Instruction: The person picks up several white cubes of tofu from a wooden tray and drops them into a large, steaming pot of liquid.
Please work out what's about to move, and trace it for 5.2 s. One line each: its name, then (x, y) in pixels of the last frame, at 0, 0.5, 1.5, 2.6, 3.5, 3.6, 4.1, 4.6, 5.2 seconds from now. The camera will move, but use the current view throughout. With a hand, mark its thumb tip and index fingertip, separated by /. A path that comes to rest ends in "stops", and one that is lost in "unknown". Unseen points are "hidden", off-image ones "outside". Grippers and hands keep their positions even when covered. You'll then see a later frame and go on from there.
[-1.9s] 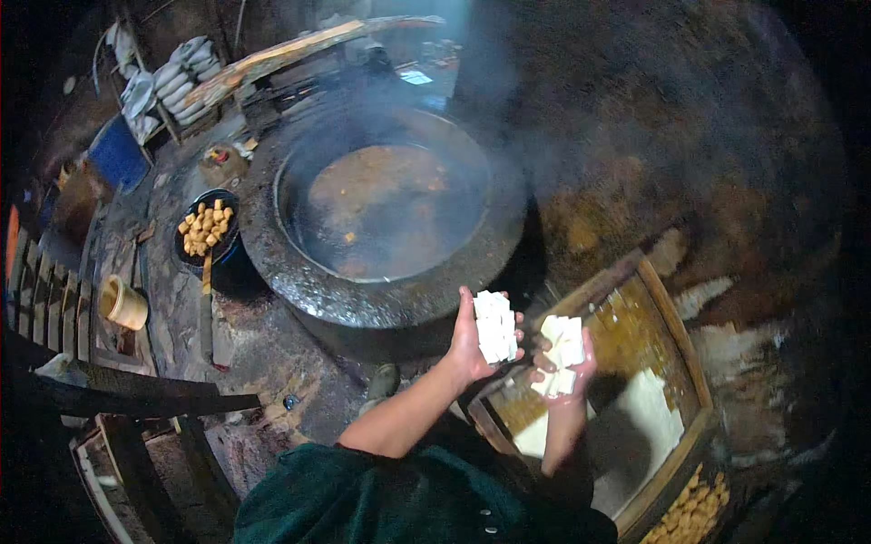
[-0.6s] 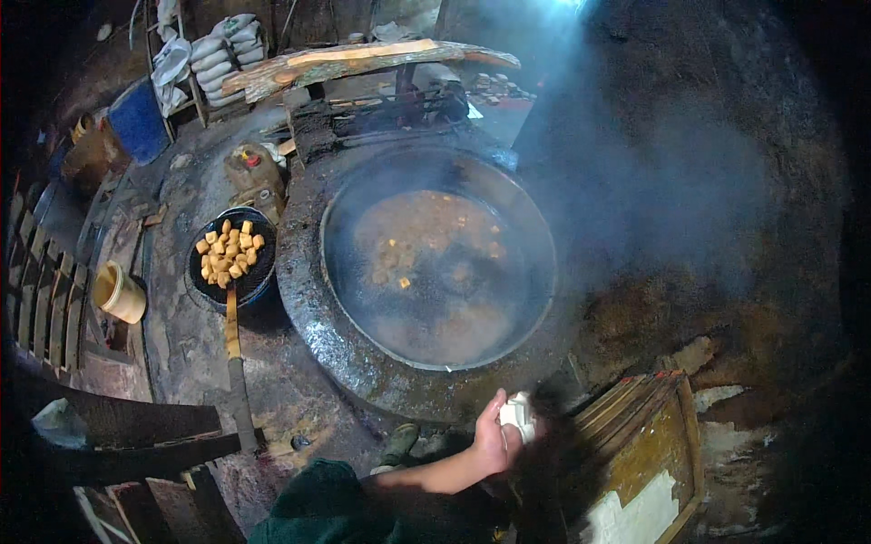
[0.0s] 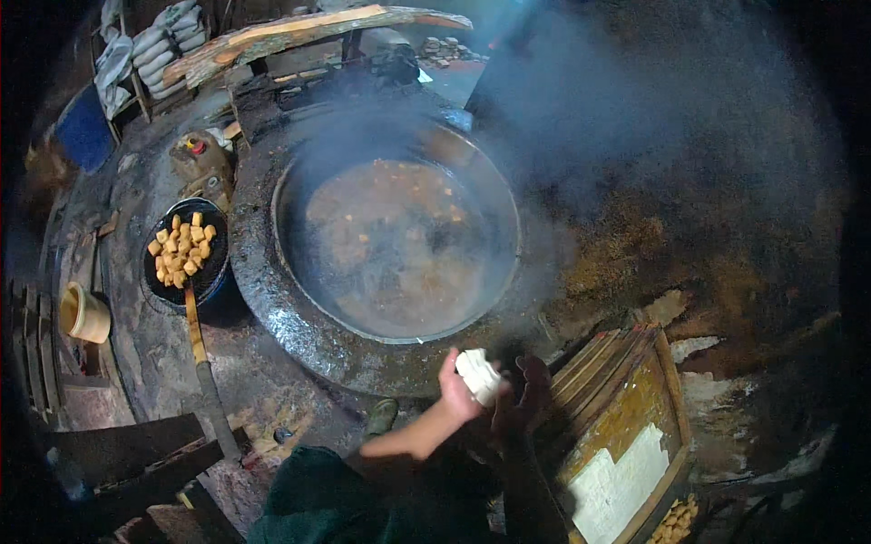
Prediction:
handful of white tofu cubes: (478, 375) (379, 327) hidden hidden hidden hidden hidden hidden hidden
left hand: (456, 347)/(486, 351) (435, 316)/(420, 305) (567, 478)/(577, 450) (566, 472)/(576, 447) (566, 471)/(575, 448) (565, 469)/(575, 448) (569, 470)/(579, 447) (587, 439)/(598, 444) (605, 438)/(614, 446)
right hand: (505, 384)/(524, 364) (512, 417)/(526, 402) (594, 461)/(601, 456) (586, 467)/(594, 453) (575, 478)/(589, 459) (574, 480)/(588, 464) (568, 481)/(578, 465) (596, 475)/(614, 452) (566, 490)/(579, 476)

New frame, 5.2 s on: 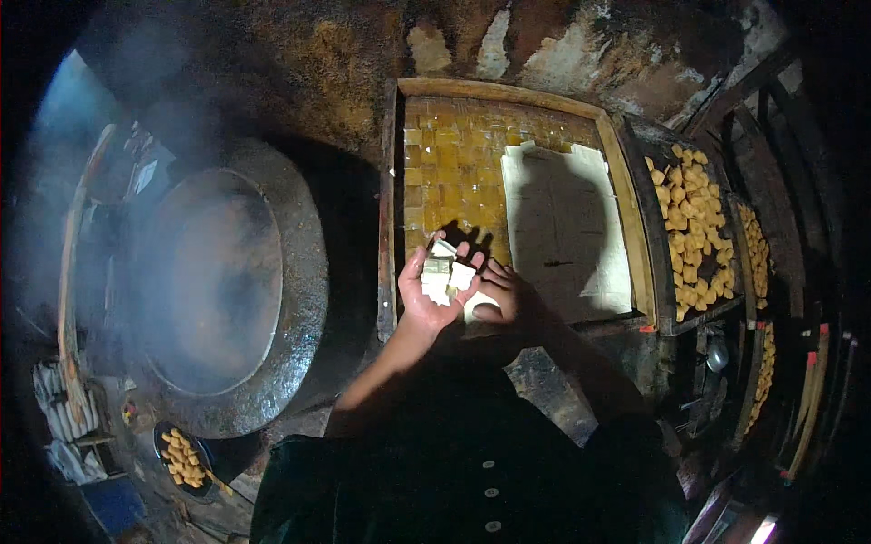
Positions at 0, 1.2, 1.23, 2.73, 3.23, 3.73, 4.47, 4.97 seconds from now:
handful of white tofu cubes: (445, 275) (434, 286) (440, 284) (432, 294) (425, 297) (429, 298) (417, 295) (308, 307)
handful of white tofu cubes: hidden (496, 318) (496, 318) (480, 318) (479, 326) (481, 331) (492, 328) hidden
left hand: (420, 246)/(445, 238) (388, 263)/(445, 240) (391, 263)/(447, 242) (382, 273)/(422, 246) (370, 285)/(409, 251) (375, 285)/(411, 249) (367, 281)/(401, 245) (279, 300)/(300, 262)
right hand: (480, 309)/(480, 283) (487, 234)/(482, 224) (480, 239)/(474, 226) (479, 324)/(465, 304) (477, 329)/(472, 320) (483, 333)/(480, 320) (493, 334)/(487, 312) (470, 241)/(470, 234)

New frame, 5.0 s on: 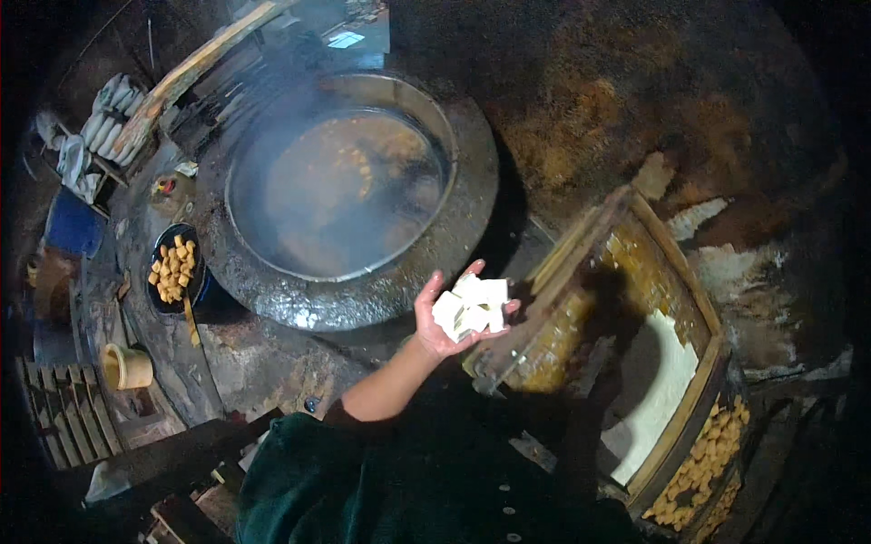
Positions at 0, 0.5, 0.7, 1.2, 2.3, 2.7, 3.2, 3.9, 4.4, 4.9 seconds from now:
handful of white tofu cubes: (471, 306) (348, 241) hidden hidden hidden hidden hidden hidden hidden hidden
handful of white tofu cubes: hidden hidden hidden (544, 307) (564, 349) (465, 289) (380, 247) hidden hidden hidden
left hand: (435, 269)/(481, 259) (340, 219)/(360, 222) (373, 242)/(373, 244) (522, 302)/(539, 319) (543, 302)/(575, 310) (446, 264)/(472, 268) (394, 249)/(378, 241) (519, 362)/(537, 318) (510, 359)/(526, 315) (511, 361)/(532, 320)
right hand: (590, 352)/(592, 345) (571, 362)/(575, 355) (558, 351)/(562, 343) (510, 313)/(530, 295) (529, 345)/(551, 320) (508, 362)/(529, 340) (516, 399)/(529, 386) (655, 372)/(675, 367) (685, 338)/(692, 342) (684, 353)/(690, 357)

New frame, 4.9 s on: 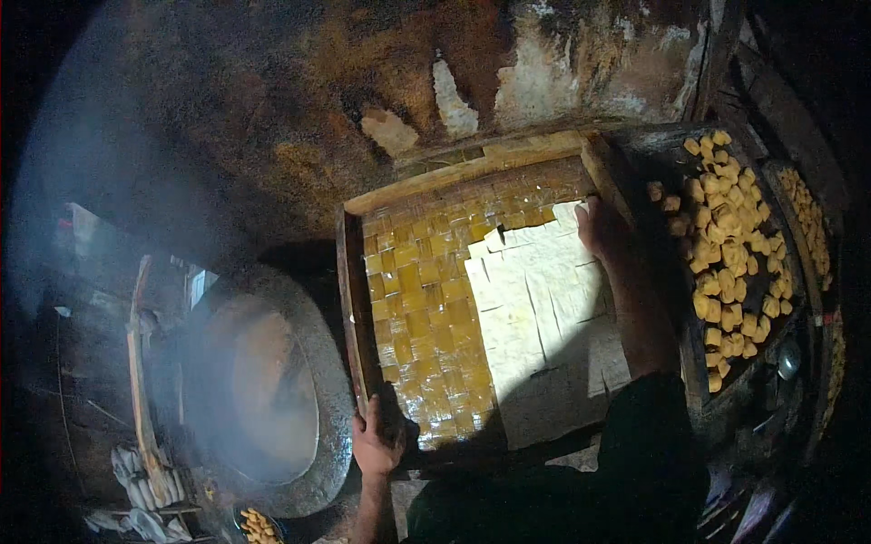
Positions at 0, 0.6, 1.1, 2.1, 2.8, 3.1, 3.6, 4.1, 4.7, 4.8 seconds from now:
handful of white tofu cubes: (572, 224) (572, 224) (572, 224) hidden hidden hidden (579, 217) (459, 366) (460, 374) (456, 378)
left hand: (407, 430)/(377, 398) (405, 430)/(375, 398) (406, 425)/(377, 399) (406, 426)/(376, 401) (407, 423)/(378, 396) (406, 424)/(377, 398) (398, 419)/(371, 399) (442, 342)/(475, 334) (429, 354)/(457, 334) (425, 356)/(454, 336)
right hand: (583, 212)/(594, 205) (568, 203)/(583, 200) (564, 201)/(582, 204) (559, 202)/(569, 202) (546, 226)/(556, 216) (534, 247)/(543, 227) (573, 194)/(572, 198) (451, 347)/(449, 337) (483, 232)/(485, 211) (511, 208)/(518, 185)

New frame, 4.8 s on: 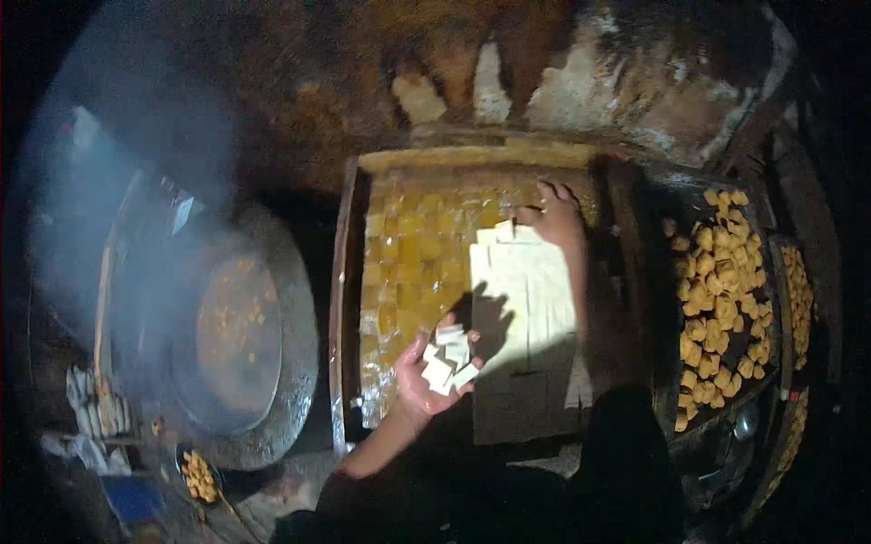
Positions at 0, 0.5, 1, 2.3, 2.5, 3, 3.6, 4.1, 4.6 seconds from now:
handful of white tofu cubes: (449, 360) (447, 364) (460, 371) (452, 381) (455, 383) (455, 389) (461, 386) (460, 380) (457, 378)
handful of white tofu cubes: (552, 211) (551, 209) (546, 208) (490, 242) (504, 238) (527, 234) (526, 224) hidden hidden
left hand: (417, 330)/(452, 317) (410, 335)/(449, 316) (427, 338)/(471, 325) (414, 350)/(456, 335) (413, 355)/(458, 341) (416, 358)/(460, 347) (424, 351)/(472, 343) (447, 351)/(478, 341) (419, 347)/(469, 336)
right hand: (531, 204)/(544, 185) (550, 213)/(548, 200) (547, 216)/(548, 203) (492, 253)/(491, 238) (500, 248)/(499, 234) (521, 242)/(520, 227) (508, 217)/(511, 218) (455, 379)/(443, 362) (555, 242)/(552, 223)

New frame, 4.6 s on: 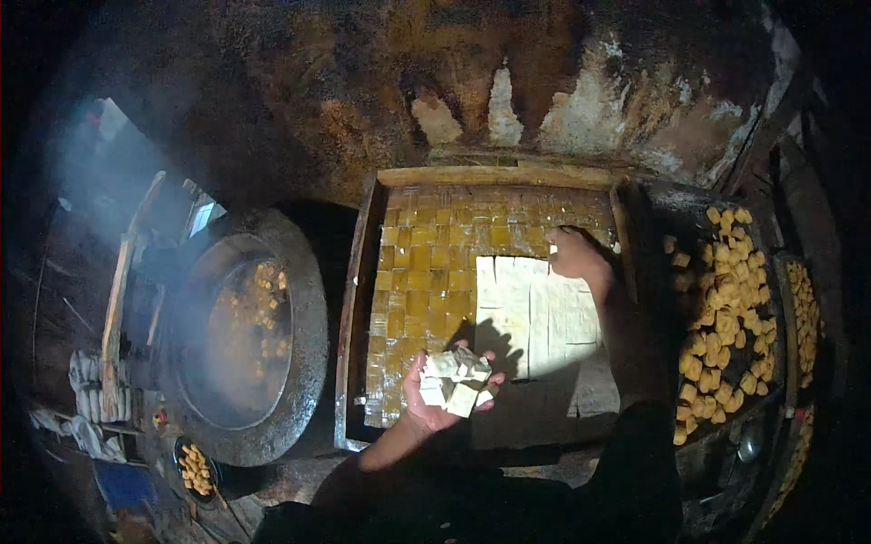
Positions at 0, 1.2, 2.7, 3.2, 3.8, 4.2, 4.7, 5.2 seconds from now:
handful of white tofu cubes: (456, 381) (357, 400) hidden hidden hidden hidden hidden hidden
handful of white tofu cubes: hidden hidden hidden hidden (582, 284) (582, 284) (588, 281) (441, 381)
left hand: (421, 350)/(468, 342) (356, 360)/(369, 368) (303, 373)/(311, 357) (294, 375)/(291, 373) (368, 370)/(355, 336) (378, 382)/(358, 347) (390, 372)/(377, 347) (436, 367)/(450, 370)
right hand: (556, 258)/(554, 241) (354, 393)/(346, 367) (362, 378)/(361, 365) (378, 411)/(376, 395) (541, 353)/(570, 326) (577, 274)/(595, 260) (556, 281)/(567, 282) (596, 300)/(609, 290)

